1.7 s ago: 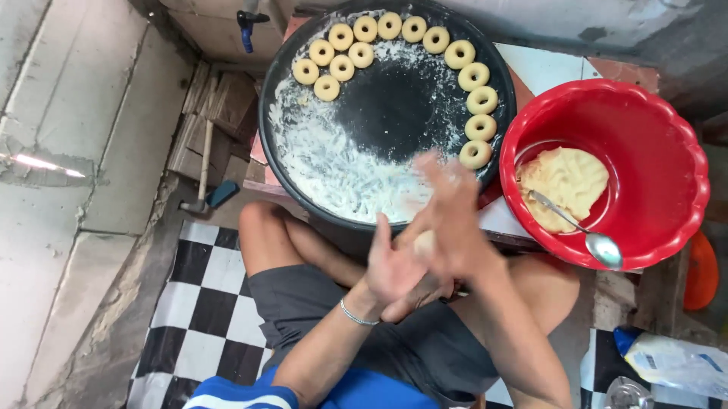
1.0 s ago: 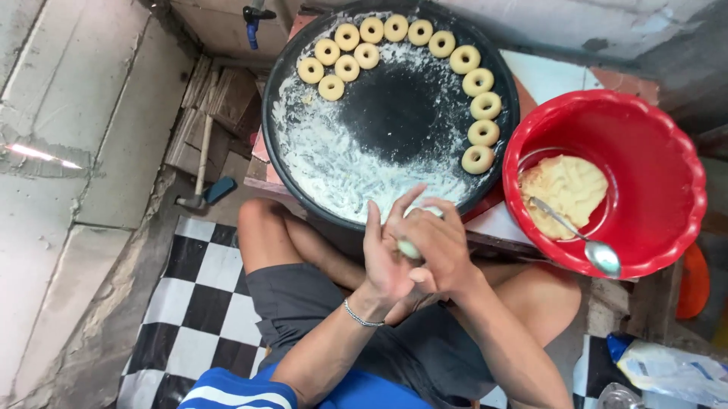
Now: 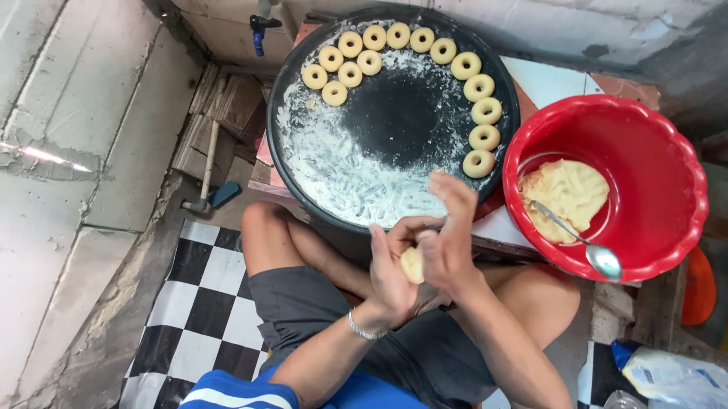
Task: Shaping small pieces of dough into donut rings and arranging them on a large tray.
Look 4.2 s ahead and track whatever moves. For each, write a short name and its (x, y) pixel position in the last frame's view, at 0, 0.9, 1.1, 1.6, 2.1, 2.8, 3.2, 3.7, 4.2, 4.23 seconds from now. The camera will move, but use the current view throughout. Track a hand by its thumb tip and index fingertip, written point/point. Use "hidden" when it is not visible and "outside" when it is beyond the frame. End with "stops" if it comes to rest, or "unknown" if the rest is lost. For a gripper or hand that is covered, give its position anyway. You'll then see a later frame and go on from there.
small pale dough piece: (412, 265) (415, 280) (423, 279) (418, 275) (412, 270) (412, 271) (427, 261) (424, 282) (421, 268) (425, 266)
left hand: (361, 230)/(425, 210) (341, 217)/(404, 193) (380, 213)/(424, 192) (347, 209)/(405, 192) (352, 221)/(410, 204) (355, 217)/(415, 219) (391, 216)/(437, 206) (381, 207)/(422, 185) (343, 215)/(403, 196) (353, 211)/(409, 194)
right hand: (432, 240)/(424, 191) (476, 284)/(393, 251) (469, 254)/(406, 237) (451, 259)/(401, 261) (446, 266)/(409, 229) (439, 255)/(400, 231) (448, 272)/(416, 216) (447, 260)/(405, 250) (466, 296)/(409, 227) (471, 291)/(415, 228)

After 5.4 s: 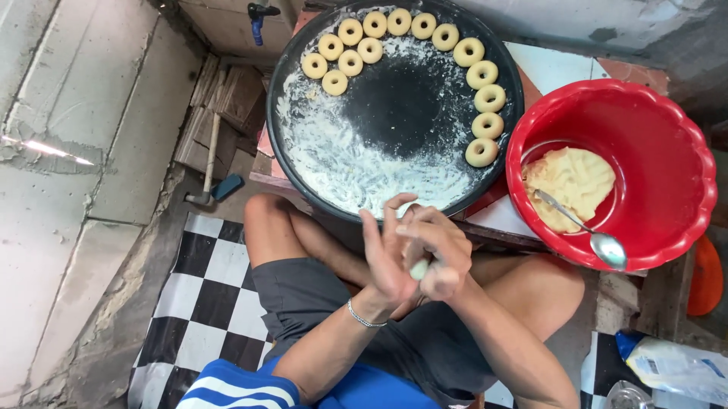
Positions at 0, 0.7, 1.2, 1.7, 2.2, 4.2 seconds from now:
small pale dough piece: (419, 269) (414, 274) (399, 260) (415, 258) (423, 275) (422, 237)
left hand: (357, 211)/(411, 198) (354, 210)/(407, 190) (367, 207)/(412, 212) (373, 213)/(437, 202) (388, 202)/(438, 192) (354, 206)/(419, 180)
right hand: (456, 283)/(397, 227) (460, 270)/(393, 251) (419, 250)/(398, 218) (424, 222)/(431, 198) (445, 261)/(398, 242) (408, 249)/(408, 196)

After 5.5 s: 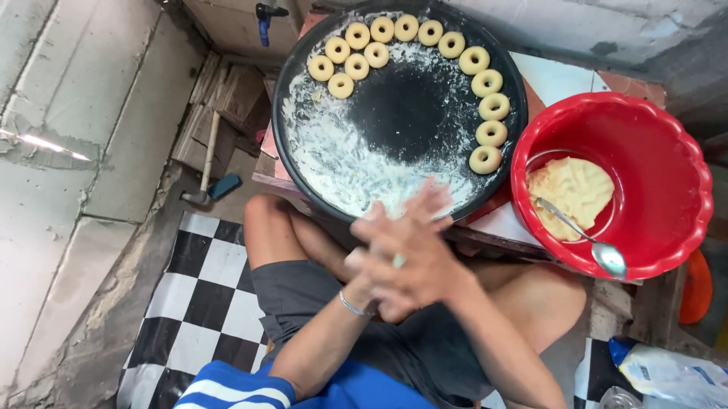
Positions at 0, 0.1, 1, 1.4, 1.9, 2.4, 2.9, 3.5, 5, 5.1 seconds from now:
small pale dough piece: (398, 260) (420, 237) (397, 239) (402, 248) (409, 260) (419, 263) (428, 268) (428, 279) (426, 258) (416, 256)
left hand: (391, 210)/(389, 208) (367, 206)/(424, 183) (345, 192)/(412, 157) (360, 194)/(406, 197) (357, 216)/(423, 195) (364, 229)/(424, 189) (373, 203)/(417, 177) (383, 200)/(435, 187) (403, 218)/(440, 202) (388, 207)/(428, 207)
right hand: (405, 268)/(394, 232) (411, 259)/(402, 224) (391, 260)/(368, 225) (406, 287)/(387, 243) (417, 257)/(417, 212) (442, 265)/(428, 198) (474, 268)/(416, 254) (501, 294)/(416, 261) (460, 221)/(440, 188) (462, 236)/(416, 205)

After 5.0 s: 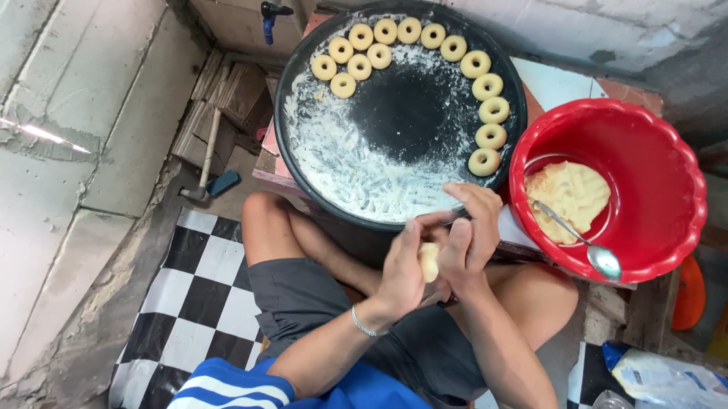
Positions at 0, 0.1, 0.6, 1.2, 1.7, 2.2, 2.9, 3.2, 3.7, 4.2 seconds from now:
small pale dough piece: (428, 261) (418, 259) (424, 235) (423, 249) (419, 229) (411, 233) (400, 238) (396, 240) (410, 246) (427, 254)
left hand: (405, 220)/(442, 205) (390, 210)/(430, 210) (404, 212)/(418, 181) (386, 214)/(424, 173) (348, 206)/(408, 171) (370, 203)/(424, 166) (404, 234)/(411, 171) (349, 194)/(404, 160) (385, 260)/(388, 197) (391, 211)/(430, 196)
right hand: (462, 225)/(443, 192) (465, 240)/(419, 208) (450, 223)/(429, 199) (460, 241)/(439, 213) (414, 233)/(401, 205) (384, 278)/(363, 248) (387, 287)/(377, 245) (387, 271)/(372, 231) (403, 285)/(376, 232) (460, 235)/(441, 188)

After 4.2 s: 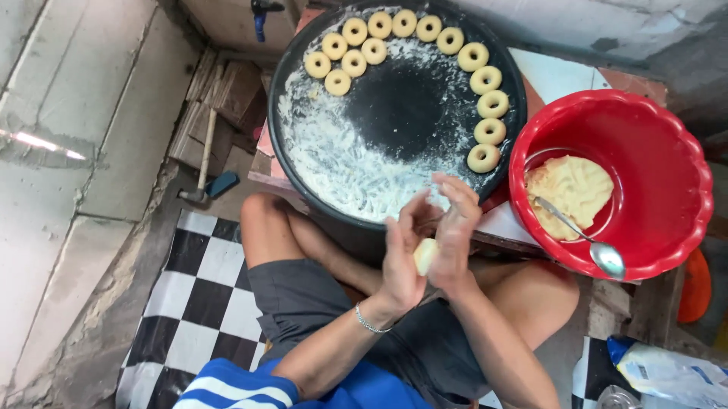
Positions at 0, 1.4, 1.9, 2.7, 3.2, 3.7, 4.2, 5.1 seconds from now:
small pale dough piece: (424, 256) (414, 263) (421, 258) (419, 270) (422, 256) (428, 273) (415, 268) (427, 274)
left hand: (388, 213)/(428, 196) (370, 210)/(430, 210) (382, 226)/(431, 192) (390, 220)/(444, 228) (386, 214)/(424, 184) (393, 203)/(440, 190) (362, 218)/(426, 198) (395, 220)/(429, 188)
right hand: (457, 237)/(438, 189) (468, 262)/(428, 216) (454, 232)/(448, 188) (469, 265)/(426, 218) (435, 253)/(448, 201) (492, 274)/(421, 258) (450, 277)/(412, 258) (492, 265)/(427, 232)

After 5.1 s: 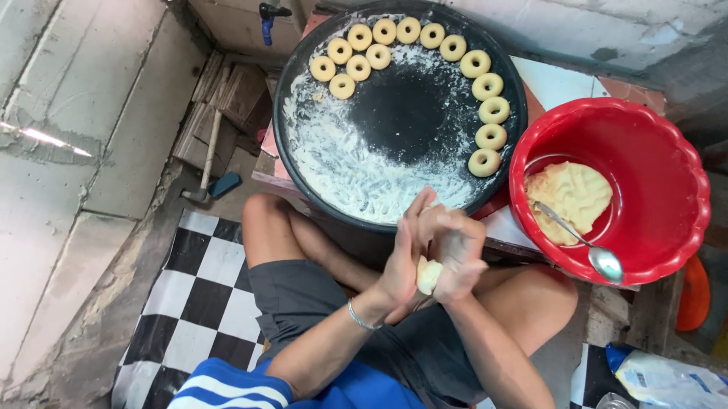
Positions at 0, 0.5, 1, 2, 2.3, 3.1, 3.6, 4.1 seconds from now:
small pale dough piece: (429, 275) (428, 280) (412, 262) (438, 270) (418, 271) (428, 273) (425, 257) (430, 268)
left hand: (398, 221)/(431, 190) (369, 210)/(425, 191) (366, 211)/(419, 222) (405, 208)/(442, 192) (378, 218)/(427, 228) (373, 215)/(423, 207) (405, 218)/(441, 209) (400, 219)/(443, 200)
right hand: (494, 267)/(430, 233) (479, 311)/(408, 263) (430, 267)/(409, 224) (482, 256)/(444, 231) (453, 274)/(427, 222) (489, 297)/(409, 251) (446, 257)/(441, 205) (443, 277)/(425, 225)

